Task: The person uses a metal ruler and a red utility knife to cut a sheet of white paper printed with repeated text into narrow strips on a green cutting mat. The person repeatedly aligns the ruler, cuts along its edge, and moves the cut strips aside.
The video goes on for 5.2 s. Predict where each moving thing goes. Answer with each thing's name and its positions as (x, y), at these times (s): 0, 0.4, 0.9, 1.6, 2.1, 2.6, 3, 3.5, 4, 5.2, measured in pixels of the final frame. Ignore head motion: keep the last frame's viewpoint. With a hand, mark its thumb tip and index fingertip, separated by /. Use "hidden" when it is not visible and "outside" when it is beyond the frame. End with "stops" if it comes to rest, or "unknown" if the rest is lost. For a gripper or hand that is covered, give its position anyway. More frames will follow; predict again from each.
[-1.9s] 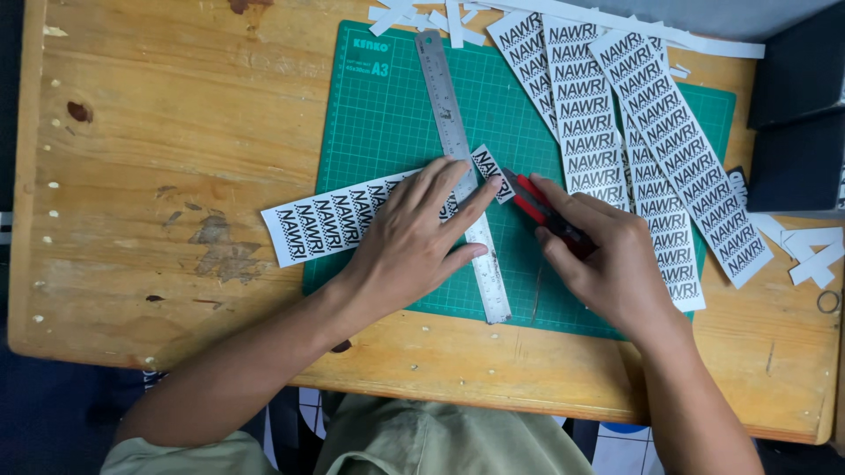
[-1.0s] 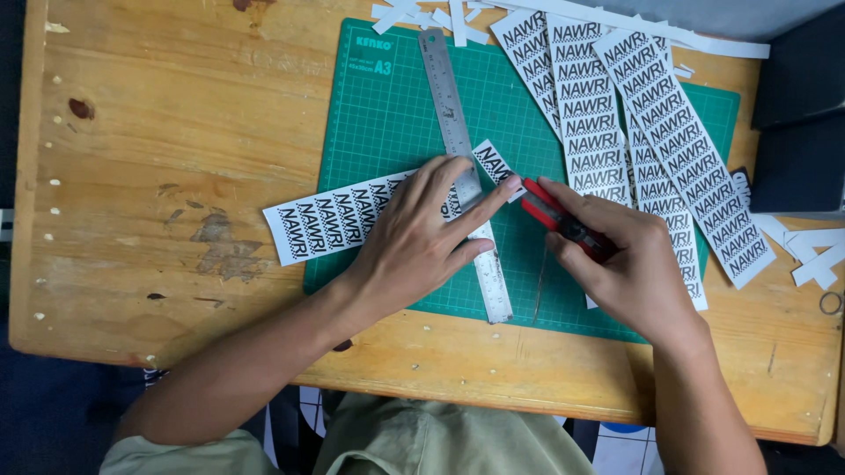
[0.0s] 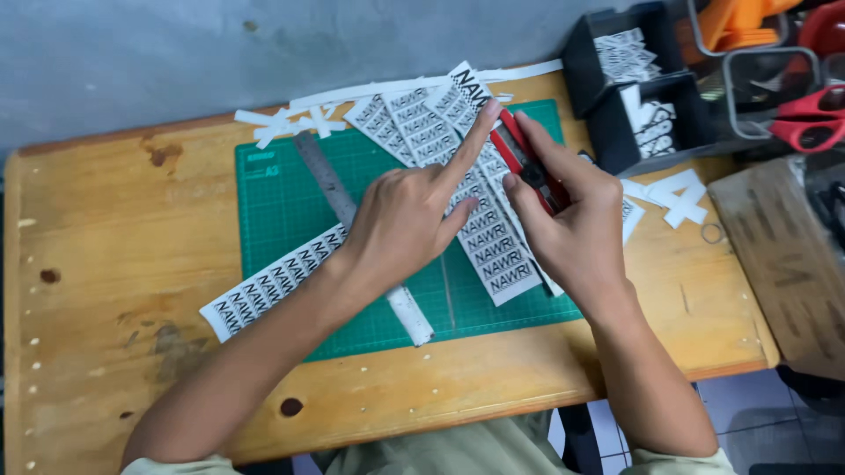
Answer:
red utility knife: (523, 158) (667, 111) (655, 115) (390, 235) (379, 244) (409, 217) (409, 225) (402, 231) (401, 236) (398, 239)
short white printed NAWRI sheet: (284, 281) (284, 281) (284, 281) (284, 281) (284, 281) (284, 281) (289, 289) (302, 284) stops
small NAWRI label: (475, 92) (655, 50) (635, 52) hidden hidden hidden hidden hidden hidden hidden
left hand: (473, 201)/(489, 115) (571, 145)/(656, 66) (570, 138)/(636, 60) (380, 283)/(381, 254) (363, 274)/(366, 273) (319, 246)/(326, 262) (372, 267)/(336, 217) (374, 277)/(336, 232) (397, 287)/(330, 210) (383, 290)/(325, 212)
right hand: (512, 176)/(519, 114) (656, 124)/(678, 73) (645, 129)/(658, 91) (390, 269)/(382, 209) (376, 277)/(369, 219) (405, 248)/(402, 193) (406, 252)/(404, 198) (401, 258)/(395, 203) (398, 262)/(396, 210) (397, 265)/(393, 213)

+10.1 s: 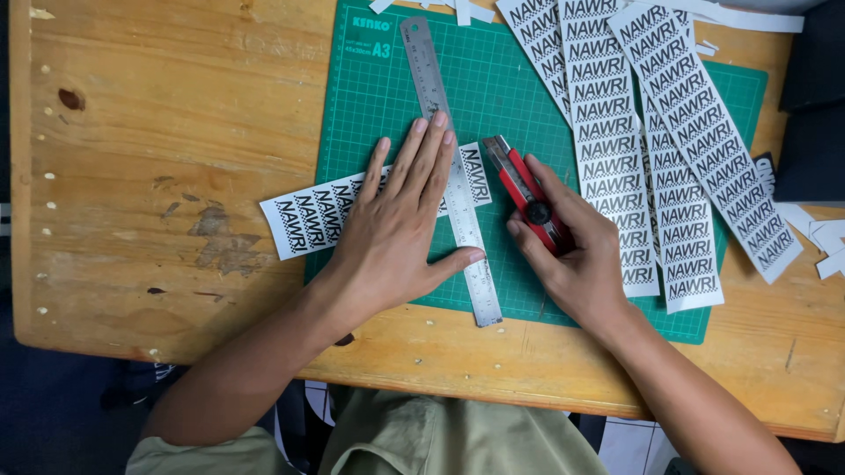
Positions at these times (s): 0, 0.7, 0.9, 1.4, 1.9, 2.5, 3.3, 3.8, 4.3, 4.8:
red utility knife: (526, 194) (524, 193) (524, 194) (525, 194) (529, 210) (522, 212) (476, 181) (471, 181) (477, 199) (482, 221)
right hand: (512, 225)/(532, 159) (512, 225)/(530, 159) (511, 224)/(531, 160) (512, 225)/(533, 159) (528, 235)/(528, 180) (525, 238)/(525, 180) (490, 210)/(482, 148) (491, 222)/(479, 156) (493, 242)/(487, 177) (496, 260)/(492, 199)

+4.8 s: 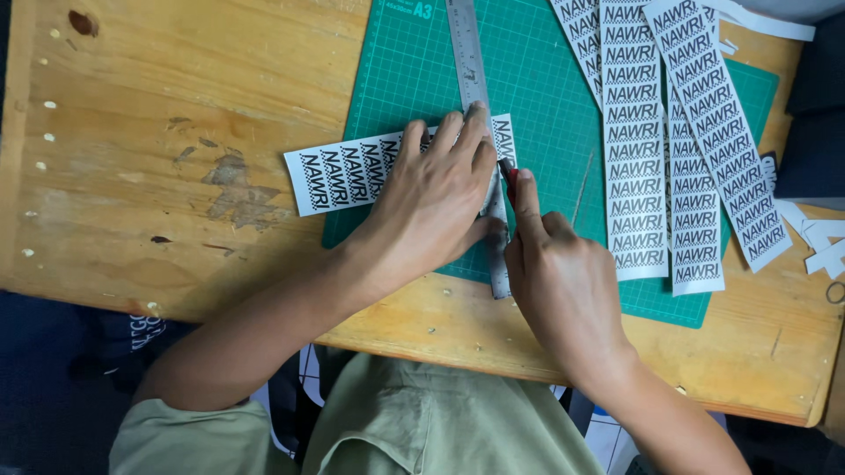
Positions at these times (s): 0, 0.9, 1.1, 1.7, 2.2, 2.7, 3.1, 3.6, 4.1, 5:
red utility knife: (512, 193) (512, 157) (503, 150) (511, 212) (564, 161) (551, 152) (555, 168) (579, 162) (734, 129) outside
small NAWRI label: hidden hidden hidden (504, 145) (487, 110) (485, 117) (530, 132) (551, 133) (674, 94) outside
left hand: (500, 219)/(487, 138) (491, 229)/(484, 143) (486, 220)/(483, 146) (493, 221)/(483, 147) (505, 220)/(487, 131) (506, 223)/(489, 133) (505, 223)/(516, 114) (501, 222)/(540, 117) (618, 214)/(737, 138) outside
right hand: (522, 233)/(525, 171) (519, 192)/(517, 130) (519, 193)/(511, 128) (528, 264)/(521, 198) (569, 191)/(559, 132) (536, 174)/(549, 119) (534, 179)/(538, 129) (561, 160)/(556, 124) (741, 129)/(729, 75) outside

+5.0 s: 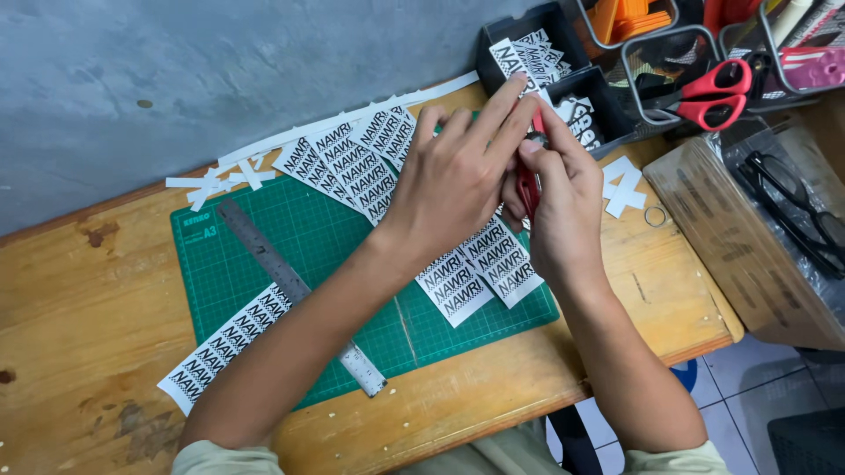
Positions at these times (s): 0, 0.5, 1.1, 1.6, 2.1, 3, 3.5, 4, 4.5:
red utility knife: (531, 165) (533, 136) (455, 169) (355, 289) (350, 290) (366, 279) (360, 282) stops
metal ruler: (300, 296) (300, 296) (300, 296) (300, 296) (318, 280) stops
short white printed NAWRI sheet: (231, 346) (231, 346) (231, 346) (229, 351) (266, 320) stops
small NAWRI label: (512, 66) (531, 55) hidden hidden hidden hidden hidden hidden hidden
left hand: (495, 150)/(531, 94) (505, 133)/(530, 79) (337, 204)/(335, 146) (326, 364)/(269, 305) (336, 327)/(303, 273) (346, 322)/(278, 266) (351, 320)/(285, 264) stops
right hand: (524, 146)/(524, 89) (526, 136)/(525, 102) (444, 196)/(459, 124) (360, 315)/(346, 265) (352, 311)/(334, 259) (373, 306)/(362, 254) (360, 308)/(350, 254) stops

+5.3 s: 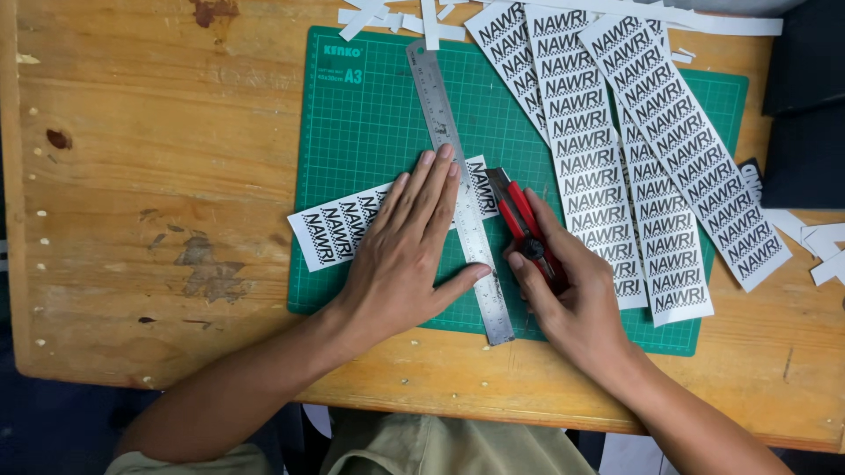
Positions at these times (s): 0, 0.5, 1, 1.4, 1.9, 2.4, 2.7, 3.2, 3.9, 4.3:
red utility knife: (526, 230) (544, 215) stops
right hand: (514, 258)/(529, 191) (525, 250)/(550, 178) stops

